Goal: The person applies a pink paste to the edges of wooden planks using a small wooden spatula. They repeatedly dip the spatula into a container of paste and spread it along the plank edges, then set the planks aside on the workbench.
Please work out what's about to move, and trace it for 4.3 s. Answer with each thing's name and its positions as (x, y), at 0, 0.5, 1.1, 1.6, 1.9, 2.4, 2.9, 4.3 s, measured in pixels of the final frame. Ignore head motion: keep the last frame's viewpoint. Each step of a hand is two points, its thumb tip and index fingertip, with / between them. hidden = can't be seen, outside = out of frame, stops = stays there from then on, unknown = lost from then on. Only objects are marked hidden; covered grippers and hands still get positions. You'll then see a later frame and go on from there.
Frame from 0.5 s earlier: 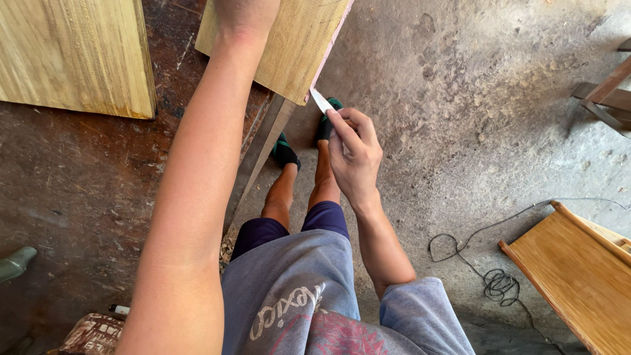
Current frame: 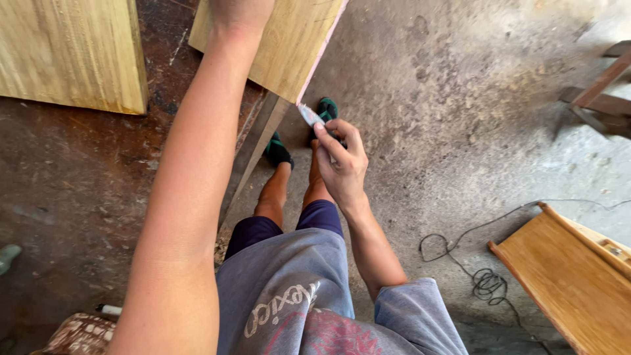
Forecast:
small narrow-bladed spatula: (315, 122) (370, 175) (363, 197) (431, 203) (433, 192) (461, 213) (443, 218) (432, 131)
round wooden paddle with pink paste: hidden outside (89, 209) (78, 249) (20, 237) outside stops
narrow light wooden plank: (281, 35) (281, 35) (281, 35) (281, 35) (281, 35) (281, 35) outside (206, 10)
right hand: (322, 143)/(320, 128) (371, 187)/(375, 173) (363, 208)/(365, 189) (427, 218)/(438, 200) (430, 207)/(436, 190) (459, 221)/(465, 206) (440, 223)/(449, 209) (433, 154)/(441, 130)

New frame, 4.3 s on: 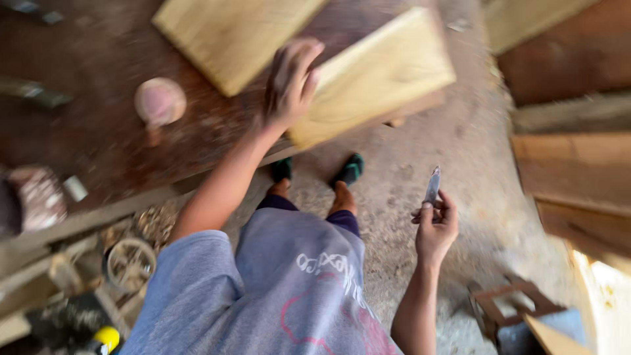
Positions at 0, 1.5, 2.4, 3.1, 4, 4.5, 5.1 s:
small narrow-bladed spatula: (432, 192) (369, 145) (450, 91) (474, 87) (448, 98) (466, 92) (443, 106)
round wooden paddle with pink paste: (160, 103) (368, 113) (452, 2) (452, 1) (450, 5) (448, 10) (446, 13)
narrow light wooden plank: (367, 77) (386, 86) stops
left hand: (312, 73)/(310, 53) (341, 141)/(332, 135) (421, 33)/(411, 25) (418, 31)/(410, 25) (418, 32)/(410, 29) stops
right hand: (428, 206)/(437, 194) (377, 164)/(376, 150) (437, 104)/(448, 95) (466, 109)/(477, 91) (438, 115)/(449, 102) (461, 115)/(469, 99) (435, 121)/(444, 107)

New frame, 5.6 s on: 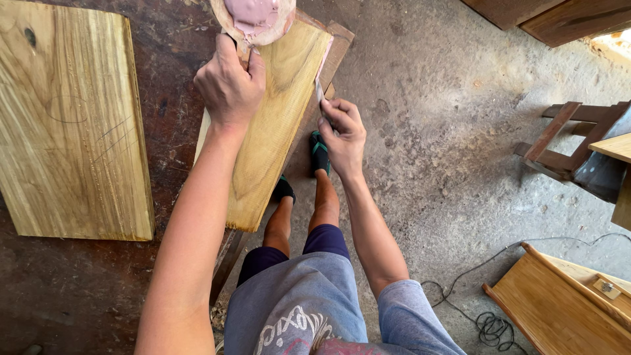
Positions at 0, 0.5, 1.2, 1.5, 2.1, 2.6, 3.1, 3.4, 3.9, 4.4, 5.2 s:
small narrow-bladed spatula: (320, 97) (326, 87) (340, 56) (328, 89) (321, 107) (315, 97) (322, 106) (330, 114) (302, 53) (281, 48) (328, 113)
round wooden paddle with pink paste: (253, 15) (254, 24) (261, 34) (260, 38) (260, 40) (262, 41) (262, 39) (261, 43) (285, 15) (288, 13) (283, 28)
left hand: (251, 48)/(238, 52) (248, 47)/(236, 47) (248, 48)/(234, 39) (248, 49)/(226, 28) (250, 51)/(229, 28) (254, 51)/(237, 40) (250, 50)/(232, 29) (251, 48)/(234, 37) (268, 54)/(253, 52) (269, 52)/(254, 47) (266, 53)/(256, 57)
right hand: (326, 121)/(324, 103) (344, 108)/(336, 92) (358, 82)/(350, 65) (348, 110)/(339, 96) (327, 120)/(325, 105) (313, 120)/(316, 105) (336, 123)/(331, 109) (333, 130)/(331, 116) (325, 85)/(316, 66) (305, 73)/(293, 54) (331, 126)/(331, 113)

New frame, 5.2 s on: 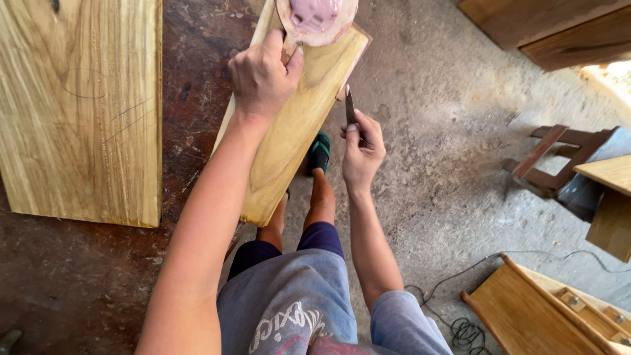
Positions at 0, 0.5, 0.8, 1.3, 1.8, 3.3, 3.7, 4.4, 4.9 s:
small narrow-bladed spatula: (350, 109) (355, 100) (347, 104) (335, 124) (339, 114) (327, 132) (318, 146) (329, 147) (319, 153)
round wooden paddle with pink paste: (317, 15) (311, 33) (309, 37) (302, 42) (282, 50) hidden hidden hidden hidden
left hand: (295, 40)/(284, 43) (296, 44)/(283, 40) (293, 42)/(281, 33) (292, 42)/(282, 47) (289, 44)/(281, 51) (282, 47)/(275, 67) unknown
right hand: (351, 124)/(353, 110) (363, 124)/(364, 108) (362, 128)/(358, 111) (338, 143)/(339, 132) (354, 137)/(350, 123) (338, 148)/(334, 136) (323, 153)/(322, 142) (331, 162)/(330, 149) (323, 167)/(323, 155)

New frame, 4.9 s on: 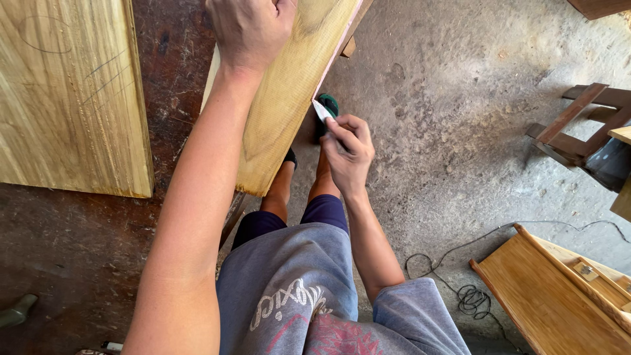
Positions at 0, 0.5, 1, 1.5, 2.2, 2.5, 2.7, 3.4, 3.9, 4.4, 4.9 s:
small narrow-bladed spatula: (324, 115) (317, 119) (345, 96) (264, 86) (246, 77) (251, 82) (312, 122) (316, 137) (313, 139) (317, 117) (304, 144)
round wooden paddle with pink paste: hidden hidden outside (256, 33) (265, 23) (269, 21) (267, 18) (281, 44) (283, 41) (282, 43) (264, 48)
right hand: (328, 132)/(329, 118) (332, 138)/(329, 125) (357, 119)/(355, 100) (299, 121)/(280, 98) (277, 109)/(258, 85) (282, 112)/(264, 91) (320, 142)/(313, 126) (318, 160)/(319, 145) (318, 160)/(316, 146) (331, 147)/(327, 129) (306, 164)/(304, 153)

